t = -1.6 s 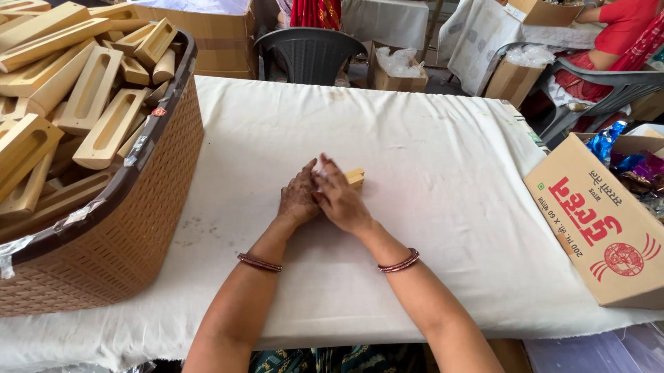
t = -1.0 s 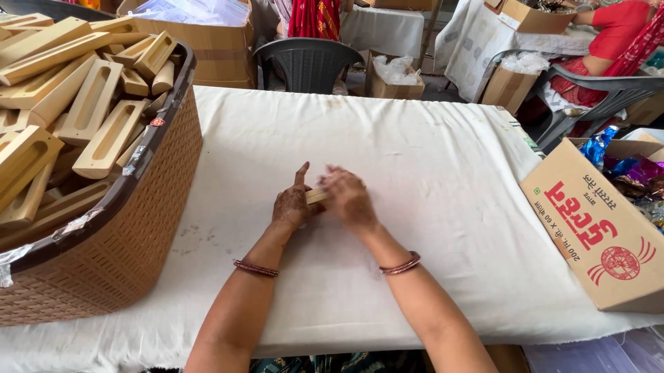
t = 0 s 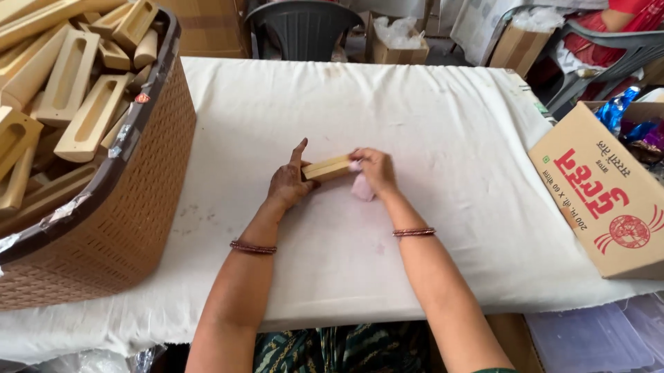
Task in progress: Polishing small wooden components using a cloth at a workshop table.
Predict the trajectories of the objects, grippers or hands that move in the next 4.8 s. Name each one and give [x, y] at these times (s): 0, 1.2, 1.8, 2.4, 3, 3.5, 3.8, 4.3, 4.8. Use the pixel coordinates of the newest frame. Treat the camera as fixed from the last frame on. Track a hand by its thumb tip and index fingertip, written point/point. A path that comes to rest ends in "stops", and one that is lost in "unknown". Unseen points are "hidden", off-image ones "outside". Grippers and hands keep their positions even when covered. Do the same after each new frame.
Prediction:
slotted wooden block: [330, 164] [326, 162] [325, 161] [326, 162] [323, 161] [329, 159] [333, 159] [332, 144] [343, 152]
slotted wooden block: [332, 172] [327, 170] [327, 169] [328, 169] [324, 168] [332, 167] [337, 165] [334, 150] [346, 161]
pale pink polishing cloth: [362, 181] [343, 159] [353, 157] [366, 158] [361, 160] [360, 169] [345, 173] [347, 140] [372, 146]
left hand: [318, 187]/[303, 138] [310, 181]/[305, 135] [315, 183]/[301, 129] [313, 183]/[296, 127] [317, 183]/[285, 131] [325, 186]/[298, 139] [317, 184]/[299, 131] [322, 164]/[320, 146] [330, 155]/[338, 156]
right hand: [363, 163]/[350, 157] [318, 175]/[313, 160] [335, 165]/[328, 156] [341, 156]/[333, 151] [324, 174]/[328, 144] [365, 156]/[358, 153] [317, 178]/[311, 172] [349, 148]/[344, 137] [374, 132]/[375, 121]

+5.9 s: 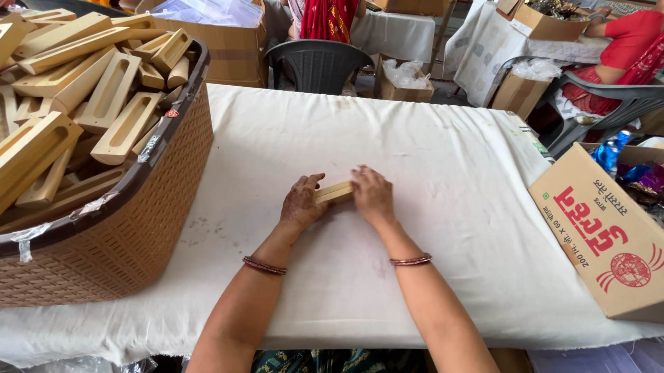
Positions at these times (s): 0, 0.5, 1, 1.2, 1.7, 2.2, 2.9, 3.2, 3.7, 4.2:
slotted wooden block: [338, 189] [347, 184] [347, 174] [343, 168] [336, 164] [341, 176] [327, 173] [356, 199] [336, 222] [336, 222]
slotted wooden block: [340, 196] [340, 195] [350, 180] [350, 180] [350, 180] [350, 180] [350, 180] [350, 180] [347, 184] [334, 185]
pale pink polishing cloth: [359, 176] [348, 177] [335, 178] [331, 176] [323, 181] [358, 172] [320, 189] [379, 169] [373, 173] [338, 183]
left hand: [330, 204]/[322, 175] [330, 203]/[325, 189] [328, 184]/[328, 187] [321, 170]/[334, 180] [322, 174]/[334, 179] [334, 180]/[340, 179] [311, 171]/[321, 170] [352, 214]/[346, 193] [338, 199]/[335, 194] [324, 186]/[323, 176]
right hand: [352, 182]/[353, 171] [344, 192]/[344, 196] [331, 189]/[333, 173] [314, 205]/[313, 178] [319, 192]/[322, 177] [354, 170]/[365, 155] [323, 195]/[314, 185] [382, 173]/[376, 161] [368, 181]/[370, 170] [346, 187]/[335, 184]

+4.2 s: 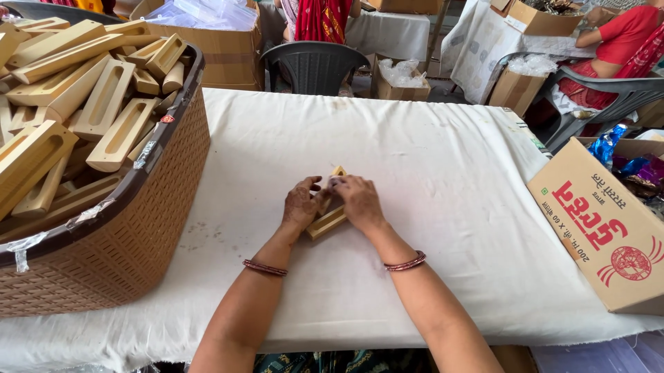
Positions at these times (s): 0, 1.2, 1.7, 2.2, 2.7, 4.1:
slotted wooden block: [331, 186] [342, 189] [337, 187] [329, 176] [325, 172] [330, 180]
pale pink polishing cloth: [335, 184] [363, 167] [348, 174] [319, 196] [320, 192] [352, 182]
left hand: [321, 188]/[320, 178] [340, 189]/[339, 184] [332, 182]/[339, 186] [310, 173]/[321, 178] [317, 176]/[322, 174] [322, 182]/[325, 178]
right hand: [343, 188]/[332, 185] [363, 168]/[369, 150] [343, 178]/[354, 153] [318, 198]/[313, 187] [327, 194]/[324, 187] [356, 176]/[358, 167]

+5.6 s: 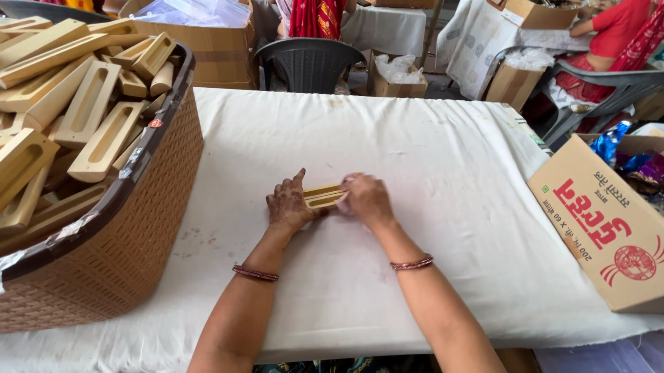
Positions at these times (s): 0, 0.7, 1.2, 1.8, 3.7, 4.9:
slotted wooden block: [330, 200] [339, 202] [344, 198] [341, 197] [379, 190] [379, 190]
pale pink polishing cloth: [348, 194] [352, 193] [367, 189] [357, 191] [340, 191] [350, 193]
left hand: [330, 216]/[304, 169] [335, 222]/[318, 166] [334, 220]/[307, 163] [332, 216]/[302, 161] outside outside
right hand: [349, 189]/[344, 186] [350, 185]/[351, 179] [376, 178]/[369, 179] [356, 182]/[363, 172] [337, 189]/[339, 182] [343, 195]/[347, 185]

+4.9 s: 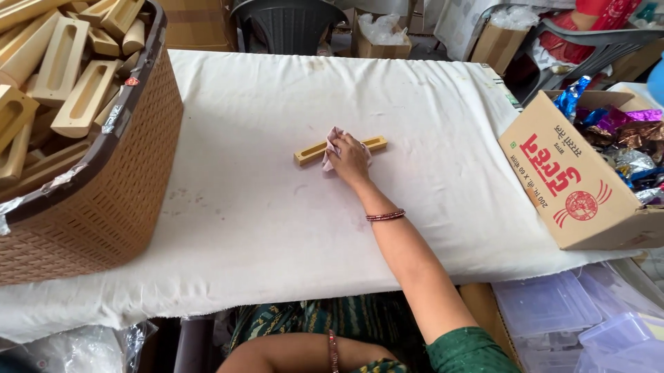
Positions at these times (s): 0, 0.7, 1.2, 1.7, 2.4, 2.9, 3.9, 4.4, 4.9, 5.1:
slotted wooden block: [363, 147] [351, 145] [352, 151] [330, 159] [340, 158] [340, 157] [334, 159] [330, 163] [333, 157] [337, 151]
slotted wooden block: [316, 151] [327, 140] [324, 149] [326, 150] [337, 150] [336, 150] [331, 151] [328, 155] [330, 148] [333, 142]
pale pink polishing cloth: [334, 148] [369, 140] [329, 159] [349, 139] [323, 168] [315, 172] [355, 153] [329, 149] [356, 151] [321, 154]
left hand: [386, 358]/[389, 355] [332, 166]/[326, 150] [321, 173]/[314, 146] [325, 175]/[313, 132] [313, 175]/[300, 126] [319, 177]/[308, 135] [328, 174]/[311, 127] [324, 172]/[308, 128] [328, 172]/[310, 124] [317, 166]/[309, 123]
right hand: [327, 150]/[331, 141] [370, 133]/[367, 123] [328, 158]/[321, 154] [355, 149]/[347, 139] [309, 167]/[308, 146] [314, 155]/[312, 148] [357, 142]/[352, 141] [324, 159]/[327, 134] [356, 140]/[358, 154] [314, 150]/[310, 144]

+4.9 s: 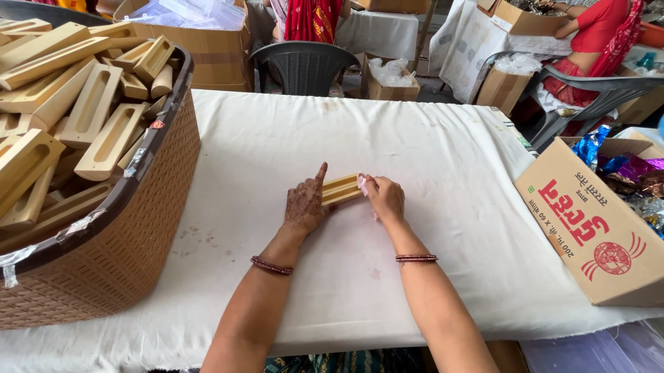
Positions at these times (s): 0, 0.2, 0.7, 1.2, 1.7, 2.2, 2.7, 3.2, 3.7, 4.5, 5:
pale pink polishing cloth: [365, 188] [332, 191] [327, 199] [341, 175] [346, 180] [357, 176] [355, 177] [338, 184] [331, 183] [333, 179] [341, 183]
left hand: [338, 209]/[322, 162] [327, 202]/[320, 161] [328, 205]/[315, 162] [335, 202]/[315, 165] [338, 206]/[315, 164] [335, 212]/[313, 161] [333, 214]/[308, 160] stops
right hand: [366, 177]/[367, 190] [325, 188]/[321, 181] [328, 203]/[317, 191] [333, 188]/[345, 167] [341, 193]/[347, 174] [357, 184]/[355, 178] [350, 187]/[355, 176] [334, 190]/[334, 188] [325, 192]/[326, 172] [326, 187]/[323, 180] [332, 193]/[339, 171]

